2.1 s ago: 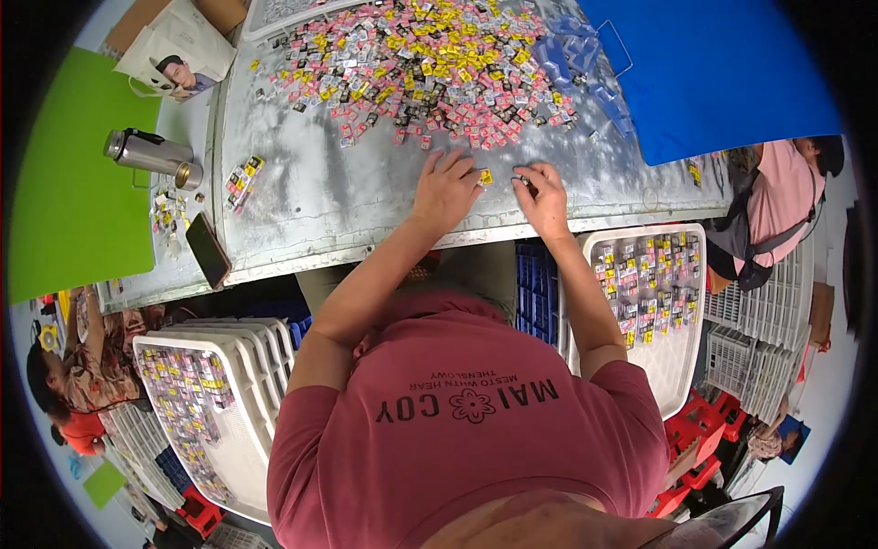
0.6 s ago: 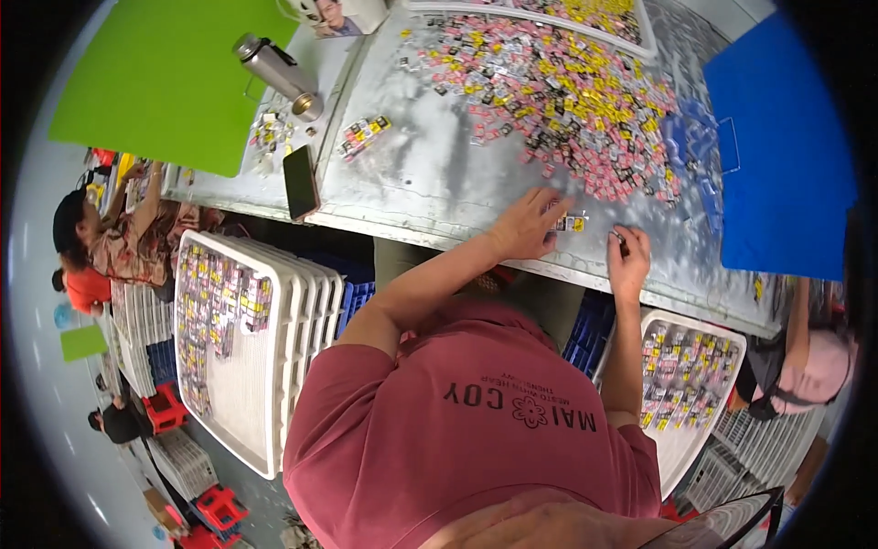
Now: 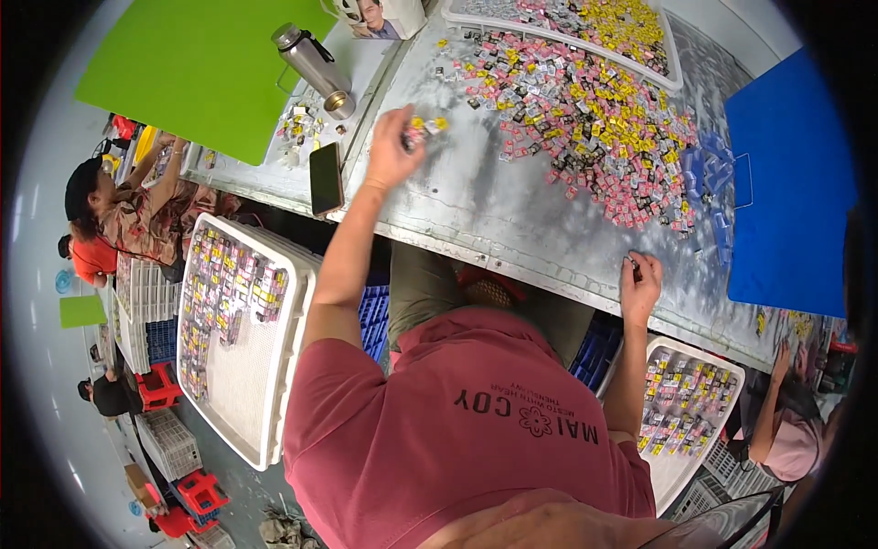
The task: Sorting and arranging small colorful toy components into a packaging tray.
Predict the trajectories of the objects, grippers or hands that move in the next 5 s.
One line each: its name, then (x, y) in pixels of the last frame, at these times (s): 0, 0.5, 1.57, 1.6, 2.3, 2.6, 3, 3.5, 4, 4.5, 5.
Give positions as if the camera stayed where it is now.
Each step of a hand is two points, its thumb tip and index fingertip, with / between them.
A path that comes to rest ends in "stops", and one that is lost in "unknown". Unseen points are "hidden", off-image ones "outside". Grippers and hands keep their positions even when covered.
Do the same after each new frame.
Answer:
clear pack of colorful pieces: (424, 129) (396, 135) stops
clear plastic packaging tray: hidden hidden (719, 252) (719, 252) (572, 251) (574, 254) (574, 254) (574, 254) (574, 254) (574, 254) (573, 242)
small black toy piece: (634, 264) hidden (632, 240) stops
row of pink and black pieces: hidden hidden hidden hidden hidden (533, 187) (539, 194) (540, 193) (546, 193) (575, 244) (575, 240)
left hand: (420, 143)/(411, 108) (391, 148)/(385, 118) (557, 208)/(557, 161) (556, 210)/(556, 163) (508, 190)/(519, 174) (514, 195)/(522, 178) (532, 203)/(533, 183) (540, 201)/(541, 184) (540, 199)/(543, 183) (564, 248)/(574, 236) (562, 240)/(572, 220)
right hand: (628, 262)/(632, 254) (630, 253)/(635, 246) (720, 250)/(723, 256) (721, 251)/(724, 257) (568, 237)/(573, 230) (562, 190)/(553, 179) (557, 203)/(556, 186) (550, 202)/(549, 185) (557, 203)/(556, 189) (579, 256)/(585, 244) (580, 251)/(589, 232)

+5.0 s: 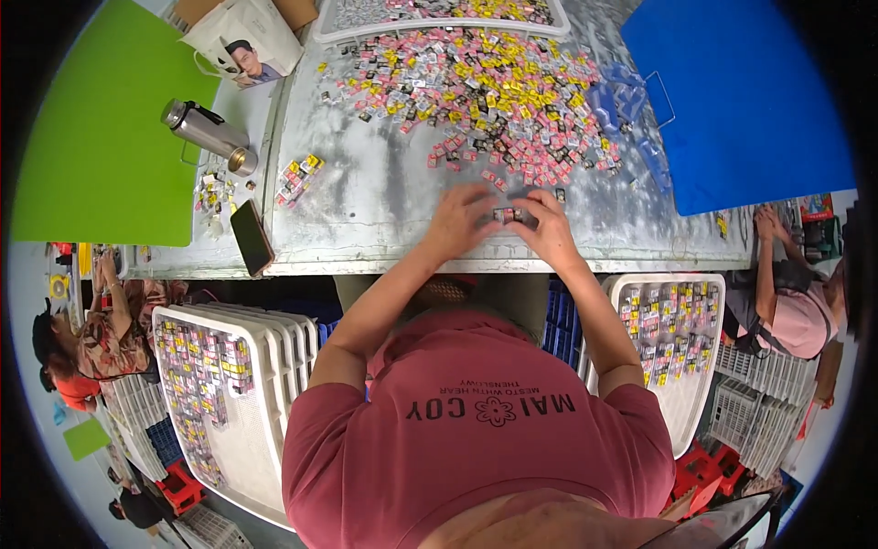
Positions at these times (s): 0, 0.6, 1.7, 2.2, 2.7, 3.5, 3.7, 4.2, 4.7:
row of yellow, black and pink pieces: hidden hidden (395, 183) (402, 182) (397, 187) (414, 183) (415, 184) (432, 178) (428, 188)
left hand: (491, 219)/(494, 197) (435, 175)/(427, 140) (391, 199)/(385, 178) (381, 205)/(377, 188) (387, 206)/(380, 196) (389, 196)/(382, 178) (391, 194)/(385, 174) (421, 198)/(431, 179) (420, 203)/(428, 184)
right hand: (512, 223)/(515, 201) (445, 163)/(438, 139) (407, 196)/(404, 179) (411, 193)/(401, 171) (407, 191)/(401, 178) (439, 196)/(430, 179) (440, 190)/(431, 173) (452, 182)/(446, 165) (458, 142)/(450, 133)

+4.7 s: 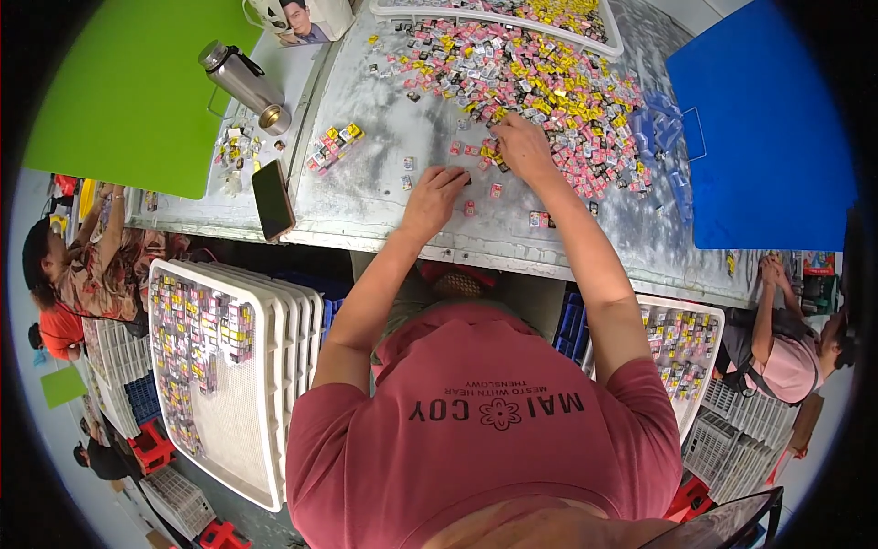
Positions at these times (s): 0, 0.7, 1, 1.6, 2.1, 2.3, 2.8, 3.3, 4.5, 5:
right hand: (500, 138)/(494, 128) (498, 140)/(501, 133) (507, 167)/(508, 157) (488, 175)/(479, 160) (487, 180)/(479, 165) (519, 152)/(516, 138) (523, 148)/(525, 141) (502, 170)/(501, 166) (519, 164)/(519, 152) (502, 183)/(495, 162)

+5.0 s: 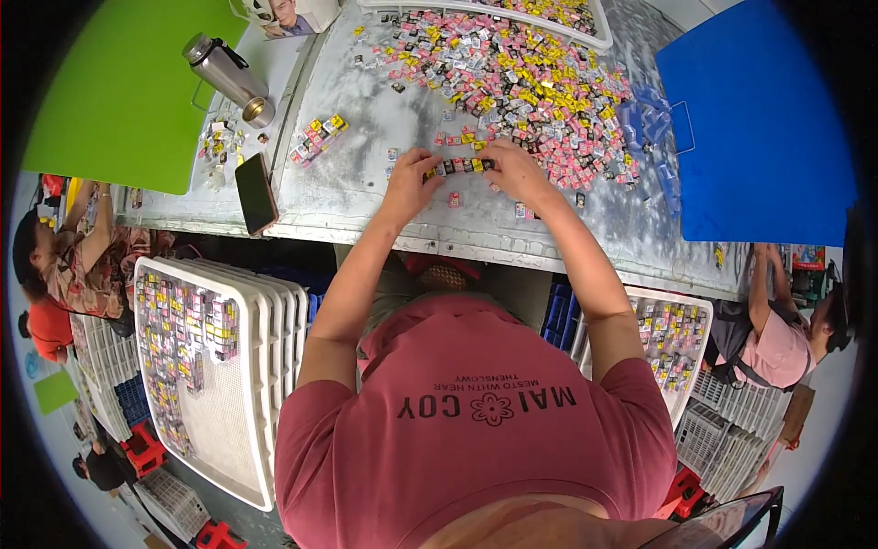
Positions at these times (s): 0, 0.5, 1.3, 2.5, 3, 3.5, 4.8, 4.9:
row of yellow, black and pink pieces: (461, 166) (458, 165) (451, 167) (527, 221) stops
left hand: (439, 180)/(438, 159) (438, 179)/(440, 160) (441, 176)/(443, 159) (508, 229)/(509, 217) (506, 225)/(506, 213) (500, 229)/(503, 213) (508, 246)/(524, 219) (506, 248)/(520, 217)
right hand: (488, 174)/(480, 154) (476, 178)/(463, 152) (470, 174)/(461, 155) (540, 231)/(538, 213) (549, 225)/(544, 212) (549, 225)/(547, 216) stops

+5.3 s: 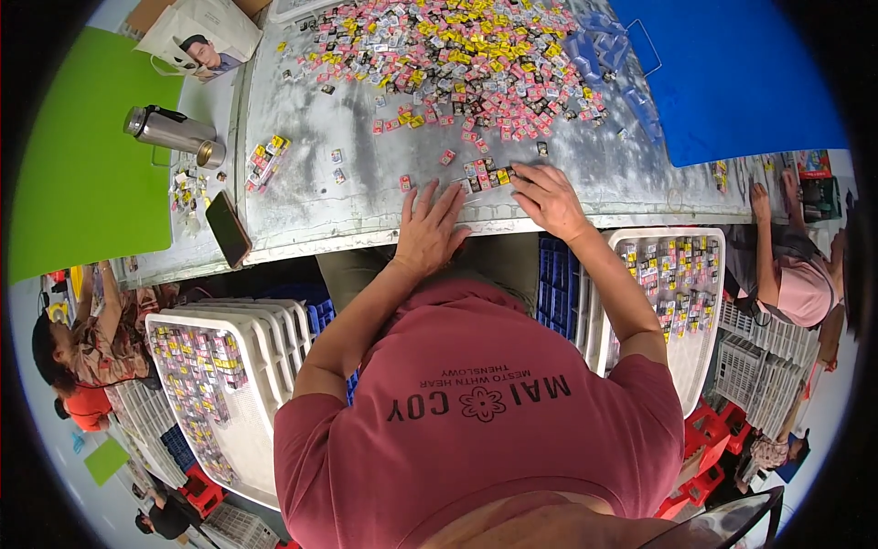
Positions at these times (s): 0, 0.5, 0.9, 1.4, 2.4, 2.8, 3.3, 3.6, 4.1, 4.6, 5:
clear pack of colorful pieces: (263, 159) (263, 159) (263, 159) (263, 159) (263, 159) (263, 159) (279, 149) (281, 147) (208, 275) (247, 415) (247, 401)
clear plastic packaging tray: (484, 177) (482, 173) (483, 175) (503, 186) (460, 167) (271, 151) (282, 143) (284, 140) (212, 260) (246, 410) (246, 398)
clear plastic packaging tray: hidden hidden hidden (647, 123) (610, 158) (592, 166) (594, 166) (598, 164) (571, 153) hidden hidden
left hand: (464, 230)/(461, 192) (484, 220)/(473, 169) (480, 211)/(479, 170) (491, 203)/(491, 171) (454, 184)/(444, 153) (273, 164)/(257, 148) (287, 171)/(260, 134) (292, 166)/(264, 131) (234, 287)/(185, 259) (264, 414)/(224, 412) (264, 402)/(229, 405)
right hand: (519, 197)/(516, 181) (492, 202)/(488, 159) (494, 201)/(490, 163) (643, 128)/(647, 128) (612, 155)/(615, 154) (593, 168)/(596, 163) (591, 169)/(594, 165) (595, 166)/(597, 162) (568, 157)/(569, 151) (453, 137)/(451, 132) (422, 144)/(422, 139)

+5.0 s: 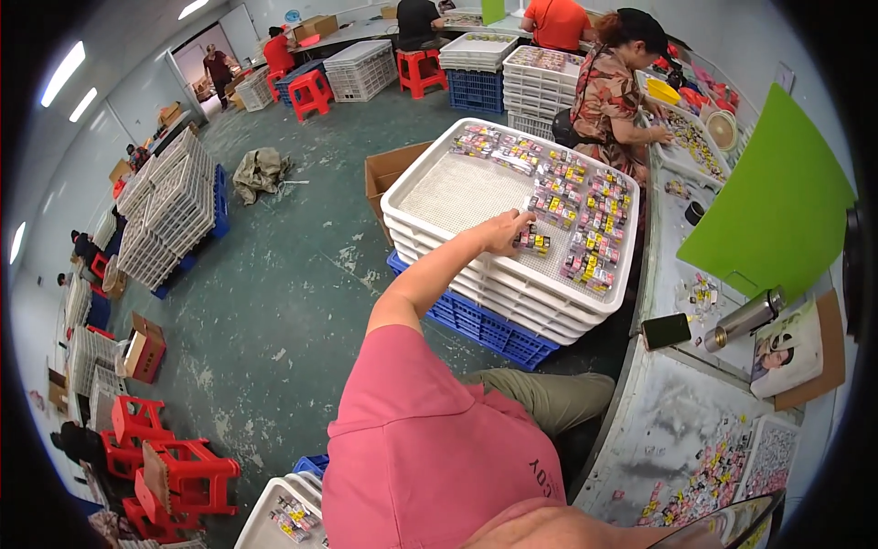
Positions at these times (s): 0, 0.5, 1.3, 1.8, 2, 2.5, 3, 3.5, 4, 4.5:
clear pack of colorful pieces: (531, 242) (535, 239) (534, 225) (542, 228) (540, 226) (540, 229) hidden hidden hidden hidden
clear plastic packaging tray: (531, 239) (534, 236) (534, 223) (543, 225) (541, 224) (542, 226) hidden hidden hidden hidden
clear plastic packaging tray: hidden hidden hidden hidden hidden hidden outside (588, 543) (588, 535) (588, 535)
left hand: (516, 253)/(534, 216) (513, 251)/(515, 218) (516, 238)/(510, 214) (507, 233)/(522, 210) (511, 237)/(524, 207) (530, 240)/(541, 206) (623, 293)/(646, 279) (605, 487)/(615, 496) (639, 440)/(651, 442) (638, 443)/(656, 447)
right hand: (619, 497)/(622, 497) (611, 498)/(613, 499) outside outside outside outside outside (565, 547)/outside outside/(620, 548) outside

